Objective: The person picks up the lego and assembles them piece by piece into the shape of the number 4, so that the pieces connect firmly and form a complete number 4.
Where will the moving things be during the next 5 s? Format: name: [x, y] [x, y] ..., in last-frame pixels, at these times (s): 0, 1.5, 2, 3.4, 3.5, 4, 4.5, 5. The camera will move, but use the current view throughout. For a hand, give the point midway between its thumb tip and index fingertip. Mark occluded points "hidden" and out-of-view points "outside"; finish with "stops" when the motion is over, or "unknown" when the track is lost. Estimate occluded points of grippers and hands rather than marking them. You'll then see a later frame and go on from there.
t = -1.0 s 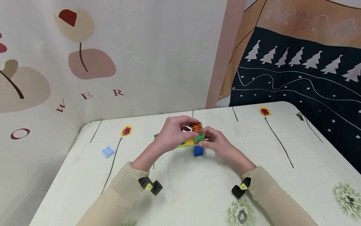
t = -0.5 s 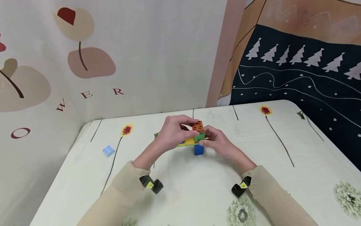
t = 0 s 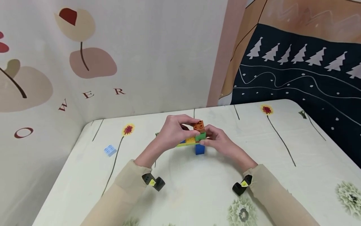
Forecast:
left hand: [195, 128] [196, 130] [196, 128] [121, 137] [116, 140] [105, 146] [98, 148] [101, 148]

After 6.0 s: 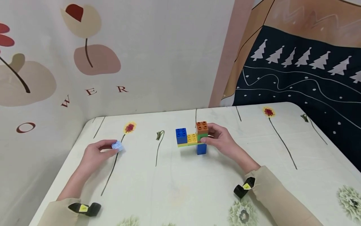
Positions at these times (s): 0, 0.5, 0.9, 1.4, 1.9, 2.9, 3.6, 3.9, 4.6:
light blue lego brick: [118, 146] [141, 140] [156, 139] [171, 132] [178, 130] [182, 130] stops
left hand: [112, 146] [134, 142] [150, 139] [165, 132] [171, 129] [176, 130] stops

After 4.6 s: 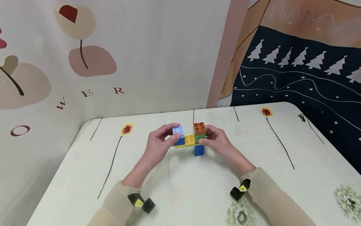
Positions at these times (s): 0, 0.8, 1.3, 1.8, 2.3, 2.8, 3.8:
light blue lego brick: [178, 131] [177, 130] [176, 131] [179, 131] [178, 129] [179, 121] [180, 120]
left hand: [175, 130] [174, 130] [170, 137] [170, 138] [170, 138] [171, 132] [174, 131]

